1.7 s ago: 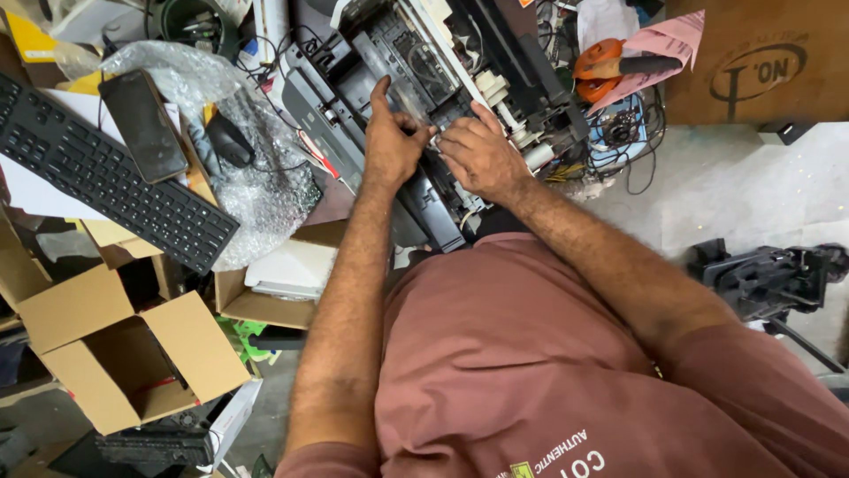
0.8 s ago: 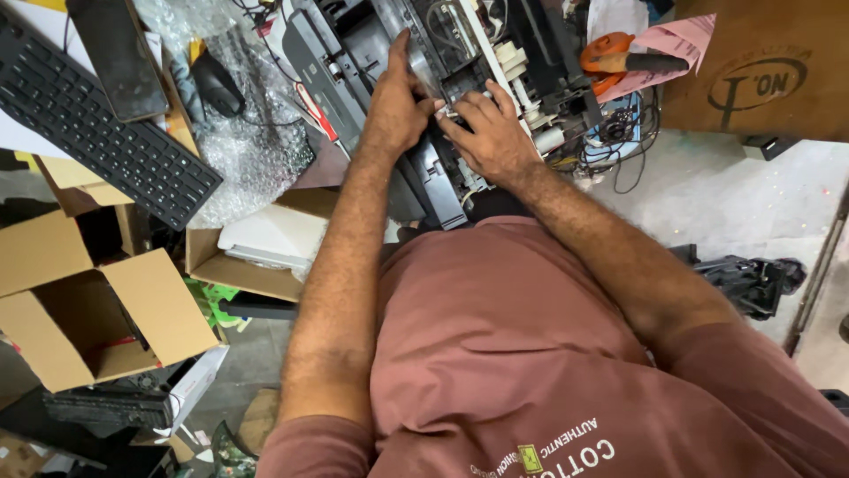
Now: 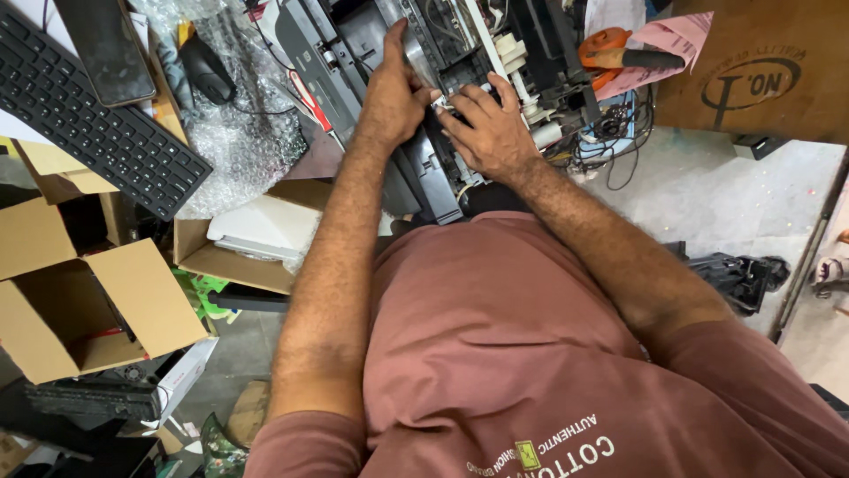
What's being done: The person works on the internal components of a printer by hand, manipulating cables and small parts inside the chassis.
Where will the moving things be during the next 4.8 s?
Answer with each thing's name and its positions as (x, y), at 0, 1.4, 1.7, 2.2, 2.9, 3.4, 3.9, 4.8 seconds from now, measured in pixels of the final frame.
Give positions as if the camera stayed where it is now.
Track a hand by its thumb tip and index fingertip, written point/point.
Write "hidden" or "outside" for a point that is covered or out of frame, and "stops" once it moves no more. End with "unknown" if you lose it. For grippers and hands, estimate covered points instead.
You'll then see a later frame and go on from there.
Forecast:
left hand: (435, 94)/(399, 20) (421, 88)/(411, 48) (424, 87)/(421, 61) (434, 108)/(429, 73) (442, 123)/(438, 88) (441, 123)/(438, 92) (477, 138)/(451, 107) (473, 139)/(445, 109)
right hand: (449, 136)/(441, 111) (485, 125)/(486, 106) (454, 88)/(452, 75) (443, 83)/(445, 55) (449, 86)/(446, 54) (450, 89)/(446, 58) (449, 93)/(442, 54) (442, 87)/(445, 58)

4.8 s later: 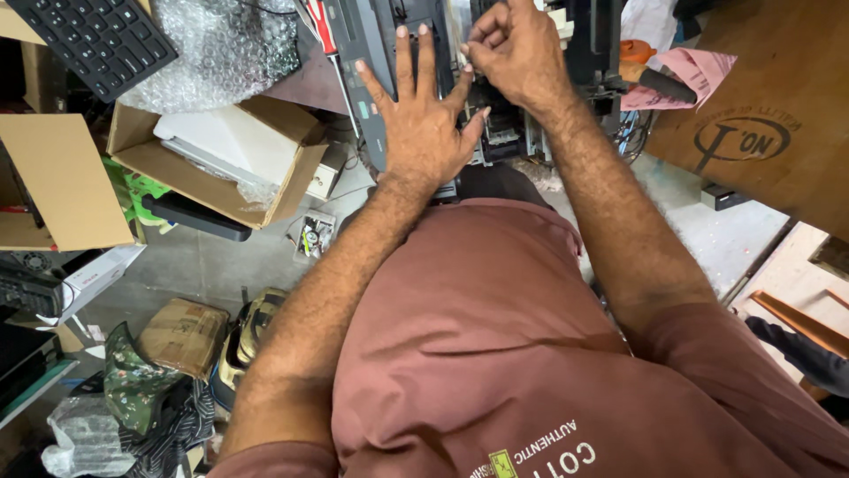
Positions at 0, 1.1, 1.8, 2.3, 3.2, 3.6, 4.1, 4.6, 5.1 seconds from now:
right hand: (470, 42)/(484, 9) (466, 49)/(480, 46) (469, 52)/(482, 44) (470, 54)/(484, 45) (480, 57)/outside (483, 62)/outside (475, 51)/outside (475, 53)/outside (476, 54)/outside

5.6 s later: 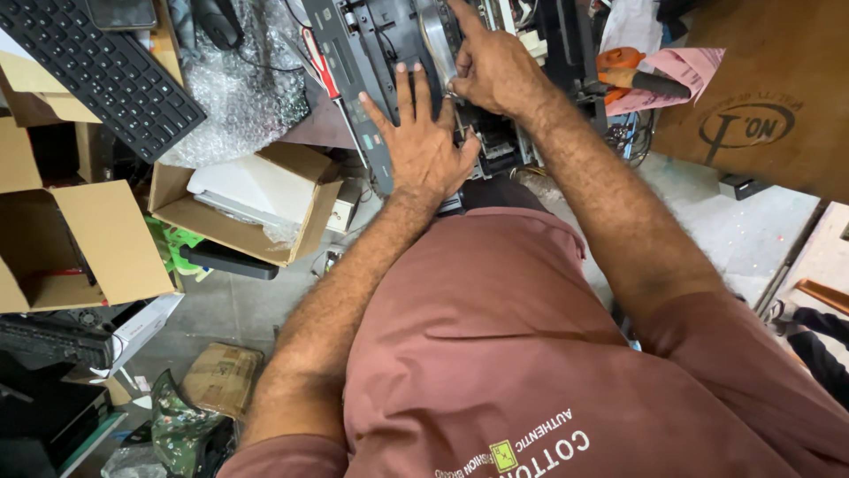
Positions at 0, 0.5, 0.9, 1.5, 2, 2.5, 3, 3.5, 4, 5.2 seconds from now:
white cable bundle with clear tape: (448, 90) (450, 89) (457, 79) (459, 101) (463, 96) (465, 91) (469, 95) (467, 98) (467, 96) (459, 103)
left hand: (471, 134)/(444, 94) (468, 143)/(444, 91) (443, 101)/(458, 79) (451, 97)/(455, 42) (455, 92)/(464, 69) (456, 87)/(463, 63) (458, 88)/(464, 64) (459, 88)/(465, 61) (457, 86)/(463, 58) (459, 97)/(455, 56)
right hand: (457, 81)/outside (458, 90)/outside (462, 97)/(471, 6) (460, 114)/(465, 96) (462, 120)/(468, 105) (467, 115)/(469, 97) (485, 108)/(491, 96) (473, 118)/(482, 100) (469, 118)/(469, 106) (477, 120)/(468, 108)

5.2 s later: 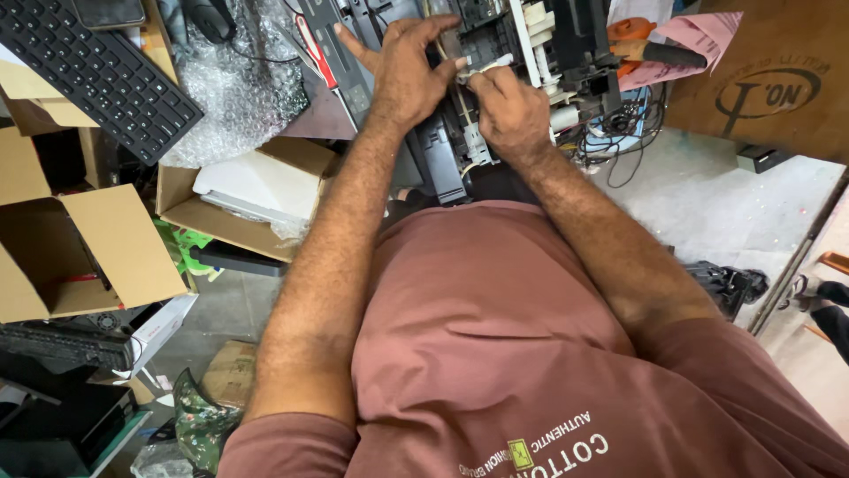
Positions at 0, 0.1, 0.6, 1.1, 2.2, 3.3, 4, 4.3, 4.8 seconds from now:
left hand: (464, 67)/(458, 22) (463, 67)/(458, 23) (459, 68)/(462, 34) (461, 68)/(461, 32) (467, 71)/(470, 29) (457, 41)/(451, 41) (450, 39)/(443, 28) (451, 39)/(445, 33) (443, 47)/(442, 32)
right hand: (485, 90)/(474, 77) (487, 93)/(475, 77) (478, 100)/(469, 87) (469, 98)/(467, 81) (480, 98)/(478, 79) (486, 94)/(485, 77) (487, 94)/(486, 79) (504, 67)/(506, 55) (473, 91)/(472, 73)

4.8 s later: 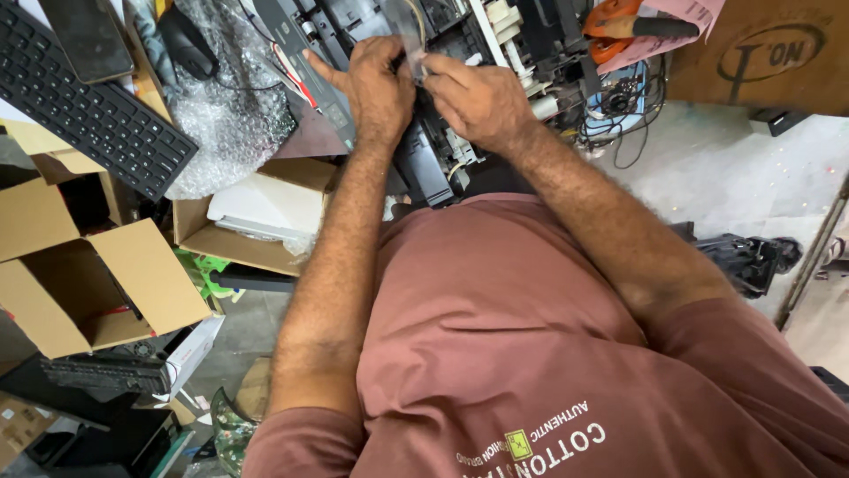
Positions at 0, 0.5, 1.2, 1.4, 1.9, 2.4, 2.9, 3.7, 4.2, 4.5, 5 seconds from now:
white cable bundle with clear tape: (422, 73) (429, 75) (430, 77) (428, 73) (426, 79) (429, 77) (432, 77) (436, 77) (434, 65) (435, 70) (441, 72)
left hand: (408, 60)/(404, 46) (415, 56)/(409, 47) (412, 49)/(412, 49) (422, 58)/(410, 50) (421, 59)/(407, 49) (418, 57)/(369, 12) (427, 70)/(428, 60) (427, 74)/(432, 65) (430, 72)/(434, 56) stops
right hand: (438, 97)/(433, 81) (447, 88)/(444, 73) (445, 99)/(439, 84) (445, 100)/(436, 84) (444, 101)/(436, 85) (441, 98)/(439, 82) (443, 98)/(443, 81) (454, 102)/(441, 85) (454, 86)/(438, 73) (450, 94)/(440, 79) (452, 95)/(447, 82)

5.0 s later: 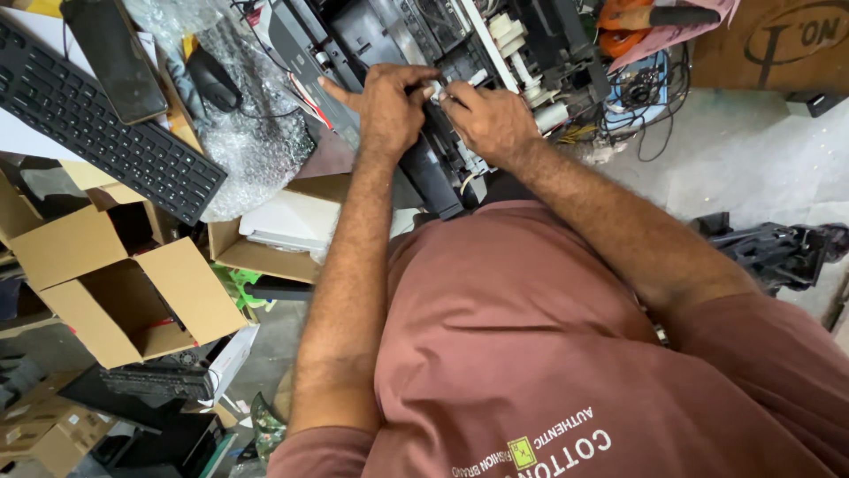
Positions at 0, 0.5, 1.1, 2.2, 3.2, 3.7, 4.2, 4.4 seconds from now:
right hand: (451, 113)/(445, 101) (438, 119)/(445, 107) (443, 102)/(451, 97) (445, 118)/(448, 82) (456, 110)/(451, 98) (455, 114)/(451, 92) (447, 118)/(447, 85) (446, 125)/(444, 89)

